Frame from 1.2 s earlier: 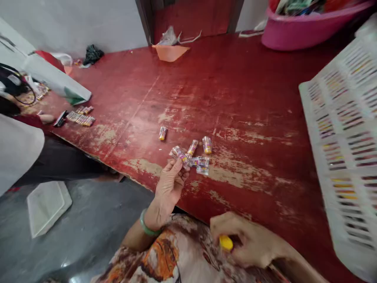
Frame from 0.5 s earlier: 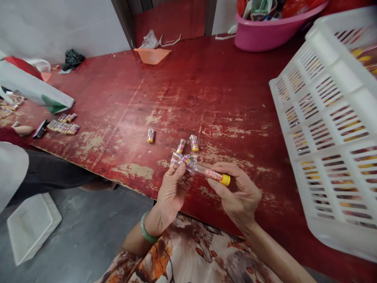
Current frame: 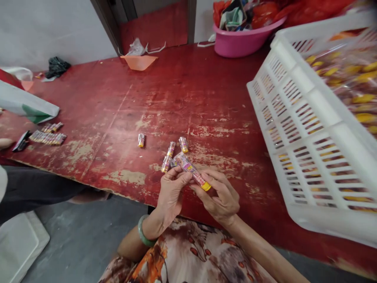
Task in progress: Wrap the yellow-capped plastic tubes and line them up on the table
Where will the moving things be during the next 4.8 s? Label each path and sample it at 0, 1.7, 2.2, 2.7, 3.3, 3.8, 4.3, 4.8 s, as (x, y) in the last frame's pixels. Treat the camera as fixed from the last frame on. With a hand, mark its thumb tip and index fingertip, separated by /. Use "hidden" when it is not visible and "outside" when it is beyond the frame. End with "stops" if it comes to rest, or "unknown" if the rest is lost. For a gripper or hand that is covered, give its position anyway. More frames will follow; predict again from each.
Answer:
yellow-capped plastic tube: (197, 177) (250, 183) (144, 161) (217, 182) (225, 188) (224, 188) (225, 187) (168, 155)
printed plastic wrapper sleeve: (183, 163) (259, 178) (141, 156) (218, 177) (225, 183) (225, 183) (225, 182) (168, 150)
left hand: (192, 174)/(187, 170) (262, 193)/(249, 182) (148, 161)/(147, 162) (219, 187)/(218, 185) (229, 198)/(226, 190) (230, 199)/(228, 197) (229, 196)/(228, 193) (169, 157)/(168, 157)

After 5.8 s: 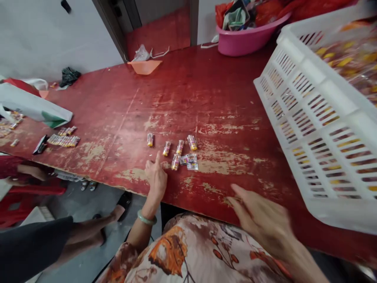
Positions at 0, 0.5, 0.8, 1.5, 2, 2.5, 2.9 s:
left hand: (157, 167)/(157, 153) (164, 167)/(163, 154) (163, 170)/(162, 157) (166, 177)/(164, 165) (175, 167)/(173, 165) (174, 167)/(172, 166) (169, 165)/(168, 165)

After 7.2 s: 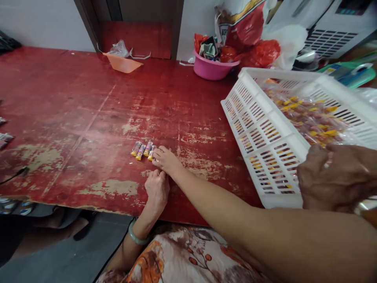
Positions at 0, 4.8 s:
left hand: (164, 174)/(165, 177) (188, 164)/(182, 162)
right hand: (156, 166)/(158, 170) (241, 180)/(237, 171)

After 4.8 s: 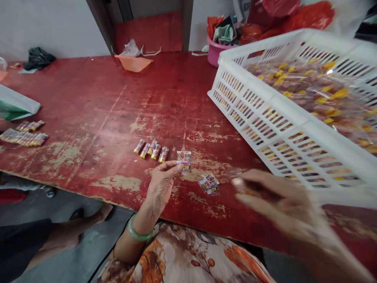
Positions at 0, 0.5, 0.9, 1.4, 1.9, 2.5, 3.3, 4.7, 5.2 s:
yellow-capped plastic tube: (243, 186) (196, 188) (202, 179) (203, 185) (204, 181) (203, 183) (204, 184) (159, 173) (156, 176)
printed plastic wrapper sleeve: (184, 161) (178, 162) (185, 162) (187, 166) (202, 174) (202, 178) (203, 181) (161, 171) hidden
left hand: (182, 165)/(178, 163) (180, 167)/(174, 165) (187, 165)/(183, 164) (192, 171)/(186, 171) (207, 186)/(204, 178) (207, 192)/(206, 185) (209, 197)/(210, 191) (159, 179)/(157, 175) (208, 182)/(204, 177)
right hand: (238, 189)/(236, 178) (200, 193)/(195, 186) (208, 186)/(208, 178) (205, 191)/(208, 180) (201, 192)/(211, 183) (209, 193)/(210, 190) (214, 195)/(210, 194) unknown

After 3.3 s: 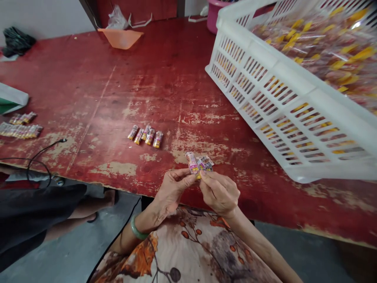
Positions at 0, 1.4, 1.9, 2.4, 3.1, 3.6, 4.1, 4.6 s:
yellow-capped plastic tube: (194, 166) (153, 159) (150, 161) stops
yellow-capped plastic tube: hidden hidden hidden (283, 171) (207, 157) (199, 162) (189, 168) (179, 174)
printed plastic wrapper sleeve: (193, 163) (155, 156) hidden hidden hidden hidden hidden hidden
printed plastic wrapper sleeve: hidden (204, 167) (204, 167) (195, 157) (192, 156) (173, 164) (167, 160) (162, 157)
left hand: (198, 177)/(200, 171) (153, 163)/(151, 160) (202, 164)/(199, 159) (191, 157)/(194, 151) (190, 158)/(186, 160) (181, 168)/(182, 162) unknown

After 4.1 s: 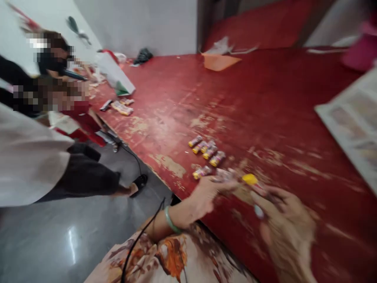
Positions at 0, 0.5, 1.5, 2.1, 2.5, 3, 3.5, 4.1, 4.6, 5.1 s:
yellow-capped plastic tube: (259, 204) (244, 201) (274, 220) (315, 240) (295, 229) (300, 230) (291, 217) hidden hidden hidden
printed plastic wrapper sleeve: (236, 181) (231, 174) (245, 182) (246, 189) (255, 193) (257, 195) (258, 198) (249, 190) (252, 192) (255, 194)

